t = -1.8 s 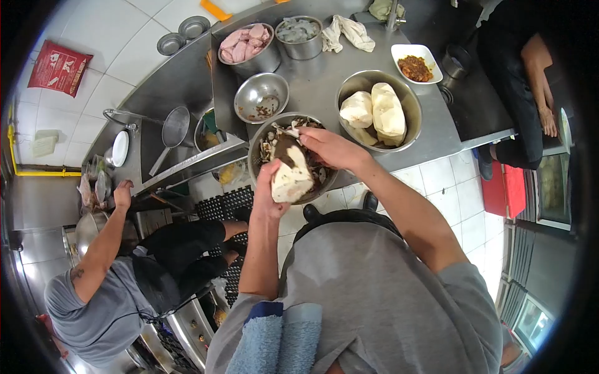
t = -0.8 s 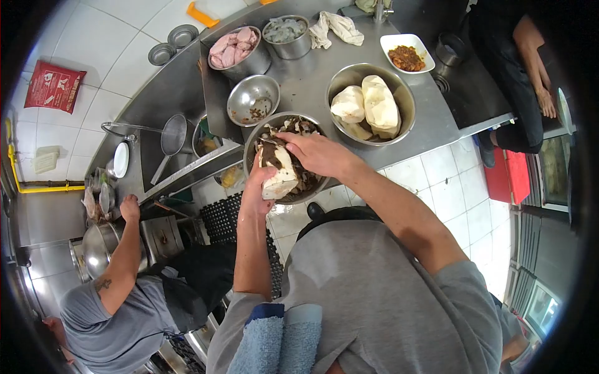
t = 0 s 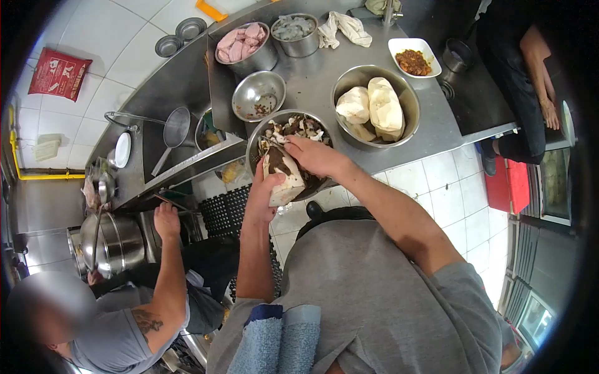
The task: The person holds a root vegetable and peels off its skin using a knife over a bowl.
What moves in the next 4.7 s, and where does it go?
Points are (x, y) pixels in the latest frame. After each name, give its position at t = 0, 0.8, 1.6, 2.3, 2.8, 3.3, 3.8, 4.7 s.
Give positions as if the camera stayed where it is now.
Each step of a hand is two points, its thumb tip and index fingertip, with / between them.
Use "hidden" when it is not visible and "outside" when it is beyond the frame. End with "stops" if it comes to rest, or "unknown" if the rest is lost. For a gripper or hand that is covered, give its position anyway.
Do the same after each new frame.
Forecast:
partly peeled root vegetable: (283, 175) (265, 157) (274, 161) (274, 162) (272, 167) (271, 171) (276, 171) (269, 163)
white-handled knife: (280, 146) (289, 154) (286, 133) (283, 151) (274, 147) (299, 149) (288, 151) (292, 136)
left hand: (281, 176)/(274, 153) (250, 148)/(263, 134) (257, 155)/(269, 143) (255, 149)/(271, 139) (253, 154)/(268, 145) (252, 160)/(270, 150) (259, 159)/(273, 150) (241, 154)/(265, 139)
right hand: (287, 142)/(282, 141) (301, 160)/(289, 140) (292, 137)/(291, 145) (294, 154)/(281, 138) (281, 147)/(270, 137) (298, 137)/(293, 146) (297, 154)/(289, 138) (299, 141)/(298, 132)

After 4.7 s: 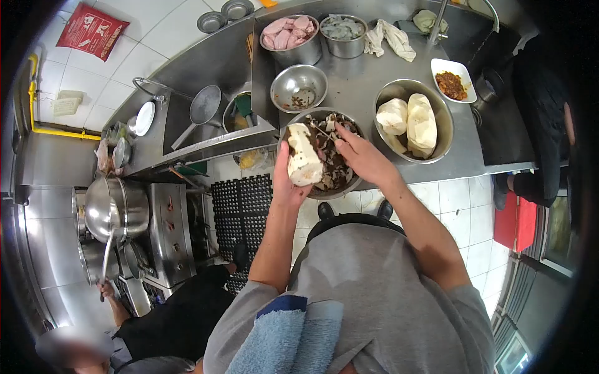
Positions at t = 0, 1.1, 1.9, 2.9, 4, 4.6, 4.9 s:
partly peeled root vegetable: (303, 156) (302, 149) (307, 151) (315, 153) (300, 141) (298, 142) (301, 146)
white-handled knife: (330, 135) (321, 156) (313, 147) (329, 152) (331, 149) (326, 147) (332, 148)
left hand: (277, 142)/(303, 132) (314, 166)/(294, 126) (314, 154)/(299, 130) (327, 160)/(311, 131) (315, 158)/(291, 120) (315, 156)/(287, 124) (316, 158)/(290, 129)
right hand: (337, 141)/(336, 131) (335, 162)/(317, 141) (327, 153)/(317, 136) (339, 158)/(327, 140) (341, 155)/(327, 143) (332, 153)/(320, 137) (339, 155)/(336, 163)

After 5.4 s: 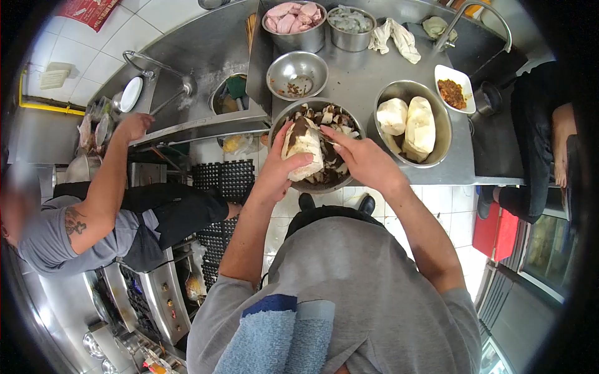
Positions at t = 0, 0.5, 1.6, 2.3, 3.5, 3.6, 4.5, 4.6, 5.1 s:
partly peeled root vegetable: (302, 148) (308, 152) (289, 138) (298, 152) (298, 150) (290, 151) (296, 153) (297, 151) (301, 156)
white-handled knife: (328, 139) (335, 130) (315, 153) (301, 135) (320, 131) (314, 139) (320, 141) (318, 140) (311, 136)
left hand: (311, 155)/(293, 124) (292, 153)/(309, 137) (274, 127)/(289, 120) (286, 136)/(302, 132) (283, 140)/(303, 132) (274, 138)/(294, 130) (283, 145)/(302, 136) (286, 144)/(303, 135) (292, 149)/(304, 140)
right hand: (338, 148)/(326, 127) (331, 139)/(324, 139) (328, 162)/(318, 139) (316, 145)/(305, 129) (331, 139)/(319, 121) (329, 149)/(317, 132) (331, 149)/(321, 133) (331, 150)/(320, 134) (320, 144)/(312, 129)

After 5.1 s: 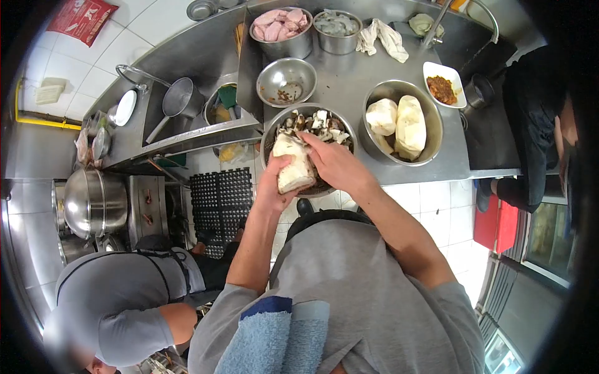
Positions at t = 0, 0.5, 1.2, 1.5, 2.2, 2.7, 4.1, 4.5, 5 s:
partly peeled root vegetable: (293, 162) (295, 167) (296, 166) (283, 163) (293, 164) (286, 163) (284, 156) (287, 142) (279, 138)
white-handled knife: (301, 141) (311, 127) (295, 134) (306, 136) (311, 134) (303, 154) (304, 138) (309, 151) (304, 151)
left hand: (284, 155)/(295, 145) (291, 164)/(292, 144) (293, 163)/(290, 144) (266, 152)/(283, 144) (278, 160)/(297, 142) (268, 152)/(289, 142) (249, 139)/(293, 129) (265, 126)/(292, 120) (265, 126)/(279, 121)
right hand: (310, 149)/(302, 134) (312, 131)/(311, 124) (300, 137)/(296, 127) (310, 143)/(307, 138) (320, 141)/(312, 131) (313, 161)/(301, 142) (314, 144)/(308, 137) (317, 158)/(314, 141) (314, 159)/(305, 138)

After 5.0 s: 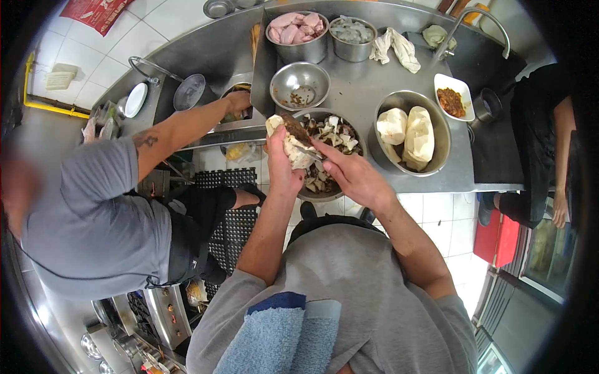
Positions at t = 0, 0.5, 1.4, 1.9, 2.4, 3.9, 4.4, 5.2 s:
partly peeled root vegetable: (291, 141) (298, 142) (283, 139) (284, 143) (291, 147) (288, 148) (294, 155) (293, 161)
white-handled knife: (315, 155) (326, 148) (314, 148) (320, 150) (326, 126) (318, 163) (310, 158) (327, 142)
left hand: (278, 128)/(292, 124) (282, 131)/(300, 125) (269, 134)/(280, 126) (268, 138)/(282, 129) (270, 132)/(291, 126) (270, 133)/(291, 126) (280, 141)/(298, 134) (279, 146)/(306, 143)
right hand: (325, 164)/(317, 143) (331, 145)/(319, 142) (324, 159)/(317, 138) (320, 141)/(311, 140) (329, 134)/(324, 129) (328, 167)/(319, 145) (323, 166)/(310, 145) (329, 145)/(326, 143)

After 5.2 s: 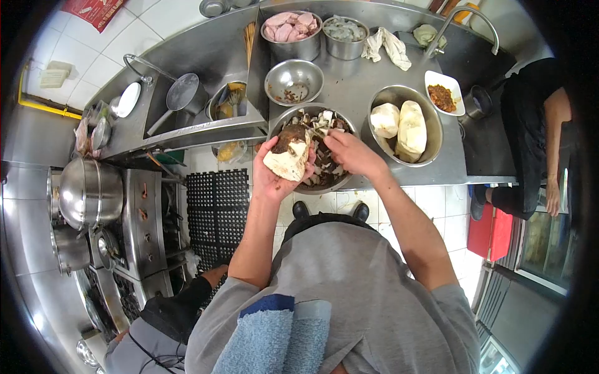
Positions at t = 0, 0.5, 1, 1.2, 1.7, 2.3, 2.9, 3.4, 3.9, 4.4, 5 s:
partly peeled root vegetable: (289, 152) (282, 141) (292, 146) (292, 146) (295, 144) (290, 140) (298, 149) (295, 145) (295, 148) (294, 148) (290, 140)
white-handled knife: (322, 135) (319, 149) (315, 158) (313, 154) (301, 137) (322, 136) (319, 118) (309, 159) (304, 154) (315, 130) (309, 157)
left hand: (275, 138)/(302, 135) (262, 126)/(290, 120) (276, 125)/(297, 123) (277, 126)/(297, 125) (278, 127)/(294, 123) (257, 132)/(293, 121) (271, 144)/(301, 126) (277, 129)/(297, 122) (280, 130)/(297, 126) (277, 134)/(296, 125) (275, 126)/(293, 120)
right hand: (324, 137)/(321, 137) (326, 153)/(318, 132) (327, 162)/(309, 133) (323, 157)/(307, 129) (315, 141)/(303, 125) (324, 134)/(319, 133) (324, 126)/(326, 115) (319, 167)/(310, 139) (316, 162)/(305, 138) (317, 133)/(312, 136) (320, 164)/(308, 139)

